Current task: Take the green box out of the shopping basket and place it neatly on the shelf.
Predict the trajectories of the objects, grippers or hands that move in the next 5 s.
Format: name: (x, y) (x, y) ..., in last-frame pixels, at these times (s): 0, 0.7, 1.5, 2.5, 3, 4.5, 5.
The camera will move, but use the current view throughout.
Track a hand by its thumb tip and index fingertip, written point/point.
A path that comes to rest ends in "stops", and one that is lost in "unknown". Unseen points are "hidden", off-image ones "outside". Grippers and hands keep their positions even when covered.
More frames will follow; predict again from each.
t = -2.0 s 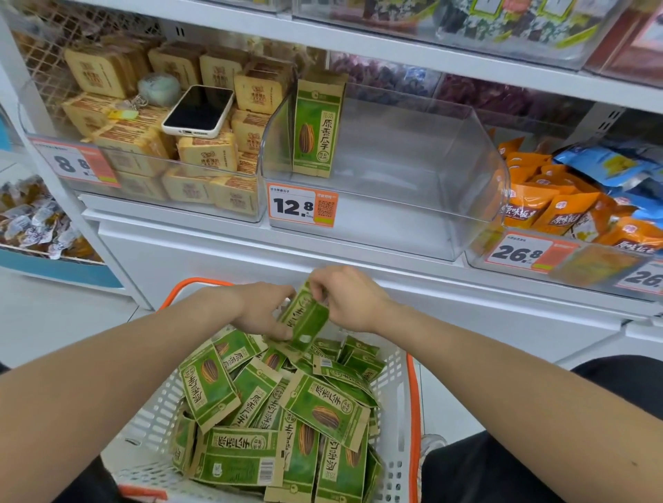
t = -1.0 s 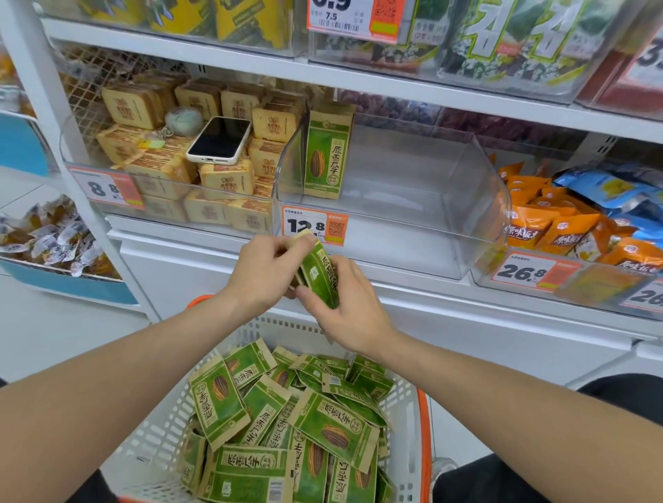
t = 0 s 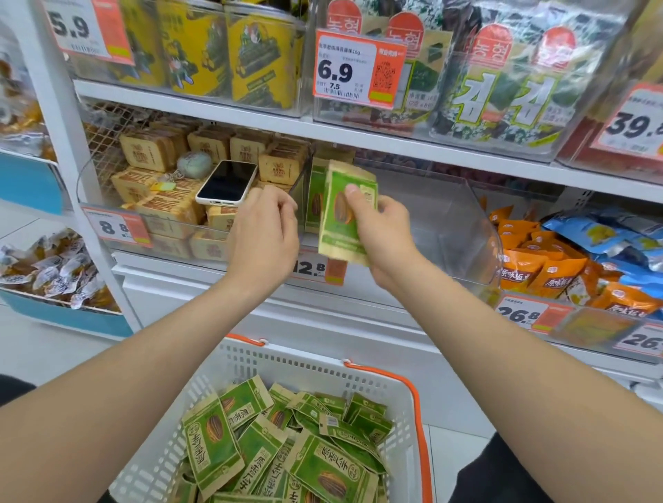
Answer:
green sunflower seed box: (347, 213) (328, 202) stops
green sunflower seed box: hidden hidden hidden hidden (328, 419) (334, 296) (337, 222)
left hand: (283, 205)/(290, 208) (316, 237)/(298, 247) (308, 242)/(299, 233) (309, 412)/(302, 412) (305, 403)/(303, 408) (332, 281)/(333, 293) (315, 213)/(313, 215)
right hand: (351, 190)/(350, 204) (343, 203)/(348, 194) (342, 200)/(335, 209) (377, 459)/(347, 452) (363, 454)/(346, 424) (351, 254)/(346, 270) (341, 212)/(335, 223)

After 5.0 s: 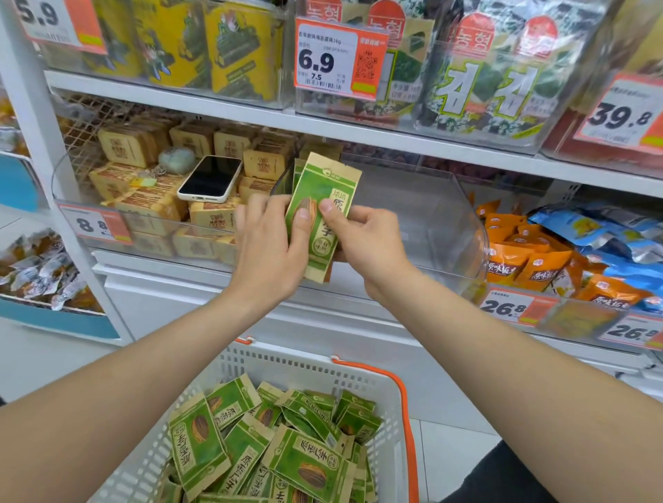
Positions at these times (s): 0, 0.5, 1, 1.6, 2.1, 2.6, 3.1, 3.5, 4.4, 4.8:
green sunflower seed box: (321, 216) (322, 197) (308, 203) (307, 196) stops
green sunflower seed box: (309, 466) (309, 466) (309, 466) (309, 466) (309, 466) (309, 466) (293, 492) (295, 487) (296, 352) (310, 282)
left hand: (298, 207)/(297, 209) (294, 230)/(288, 218) (296, 234)/(291, 241) (295, 257)/(295, 251) (290, 408)/(290, 404) (290, 410)/(284, 414) (276, 405)/(279, 411) (264, 416)/(266, 422) (289, 289)/(276, 318) (284, 220)/(288, 241)
right hand: (325, 206)/(319, 218) (327, 196)/(334, 192) (312, 202)/(328, 215) (331, 204)/(328, 207) (366, 362)/(370, 369) (355, 467)/(307, 454) (323, 480)/(308, 460) outside/(278, 439) (307, 328)/(314, 329) (317, 255)/(324, 258)

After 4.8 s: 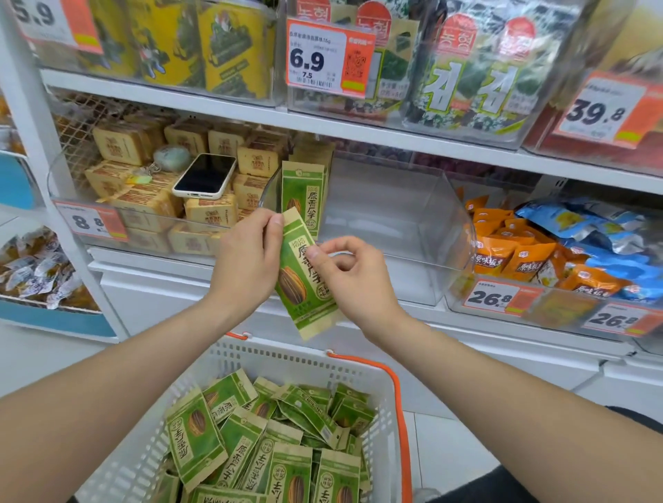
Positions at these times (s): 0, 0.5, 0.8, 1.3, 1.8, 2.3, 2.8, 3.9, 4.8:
green sunflower seed box: (304, 275) (337, 191) (307, 197) (302, 203) (300, 216) stops
green sunflower seed box: (338, 479) (338, 479) (338, 479) (338, 479) (338, 479) (338, 479) (338, 479) (292, 378) (325, 196)
left hand: (277, 214)/(282, 235) (274, 204)/(272, 195) (278, 224)/(275, 197) (280, 225)/(281, 209) (273, 272)/(271, 267) (277, 391)/(279, 386) (266, 438)/(260, 441) (305, 338)/(292, 342) (274, 227)/(276, 193)
right hand: (310, 248)/(317, 251) (349, 183)/(356, 191) (314, 196)/(323, 190) (307, 201)/(325, 210) (333, 207)/(326, 215) (317, 340)/(319, 350) (350, 485)/(307, 454) (287, 363)/(291, 344) (348, 181)/(353, 192)

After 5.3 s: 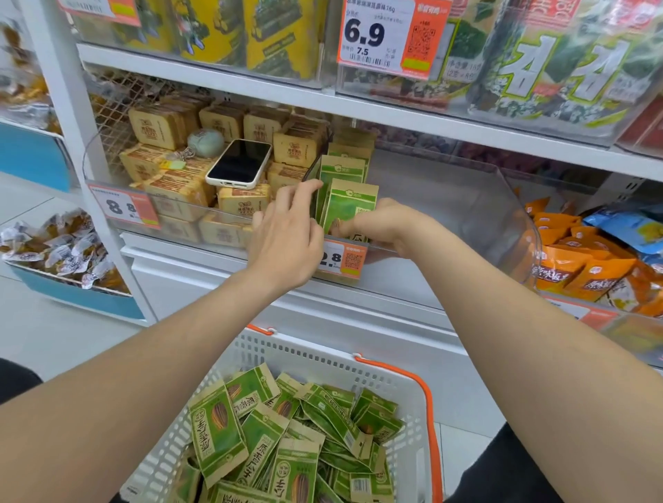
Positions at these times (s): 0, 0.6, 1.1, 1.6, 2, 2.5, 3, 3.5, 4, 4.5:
green sunflower seed box: (340, 189) (341, 164) (347, 162) (345, 159) (344, 158) (344, 165) stops
green sunflower seed box: (348, 209) (336, 196) (341, 201) (336, 196) (335, 194) (337, 199) (337, 198) (332, 209) stops
green sunflower seed box: (247, 495) (247, 495) (247, 495) (247, 495) (247, 495) (247, 495) (247, 495) (247, 495) (247, 495) outside
left hand: (309, 218)/(317, 181) (310, 220)/(319, 190) (313, 219)/(323, 184) (333, 223)/(323, 211) (334, 226)/(321, 210) (336, 226)/(324, 196) (334, 229)/(314, 206) (312, 298)/(308, 294) (264, 437)/(278, 441) outside/(274, 500)
right hand: (337, 237)/(340, 225) (312, 233)/(334, 211) (324, 210)/(337, 195) (325, 221)/(339, 208) (325, 221)/(366, 186) (345, 207)/(338, 215) (343, 215)/(339, 221) (358, 214)/(355, 213) (368, 420)/(366, 425) (347, 460)/(342, 464)

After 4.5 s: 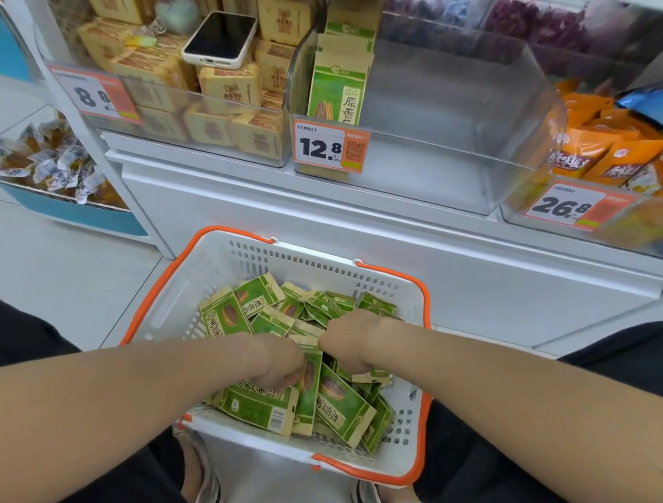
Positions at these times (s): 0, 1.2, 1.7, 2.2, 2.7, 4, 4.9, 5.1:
green sunflower seed box: (259, 404) (383, 45) (345, 82) (335, 74) (335, 74) (334, 64) stops
left hand: (280, 380)/(286, 379) (296, 119)/(301, 96) (318, 129)/(302, 66) (332, 141)/(307, 48) (332, 142)/(301, 57) (311, 190)/(311, 178) (284, 366)/(322, 355) (293, 363)/(315, 358)
right hand: (349, 346)/(345, 350) (403, 52)/(407, 62) (359, 95)/(373, 70) (324, 115)/(339, 110) (303, 111)/(357, 96) (360, 78)/(352, 88) (337, 300)/(333, 302) (345, 295)/(343, 295)

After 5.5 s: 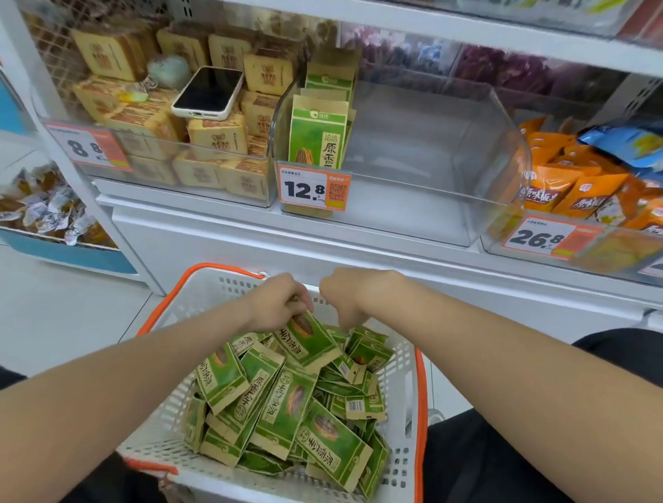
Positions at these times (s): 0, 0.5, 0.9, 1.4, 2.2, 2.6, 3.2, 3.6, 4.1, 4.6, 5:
green sunflower seed box: (317, 135) (317, 135) (317, 135) (317, 135) (317, 135) (317, 135) (317, 135) (317, 135) (311, 97) (318, 106) (321, 106)
green sunflower seed box: (308, 340) (304, 240) (325, 160) (344, 95) (313, 138) (314, 137) (316, 139) (311, 131) (313, 133) (312, 139) (316, 138)
left hand: (299, 306)/(306, 316) (272, 210)/(286, 232) (294, 130)/(306, 143) (270, 135)/(282, 104) (284, 160)/(293, 72) (311, 156)/(269, 84) (310, 154)/(288, 80) (286, 159)/(282, 95) (289, 149)/(270, 87) (290, 144)/(288, 68) (296, 142)/(290, 72)
right hand: (340, 314)/(339, 305) (299, 222)/(319, 232) (322, 102)/(334, 122) (349, 72)/(358, 70) (299, 145)/(328, 134) (327, 96)/(323, 109) (345, 140)/(333, 151) (301, 167)/(316, 163) (299, 153)/(338, 123) (308, 146)/(309, 129) (316, 147)/(348, 126)

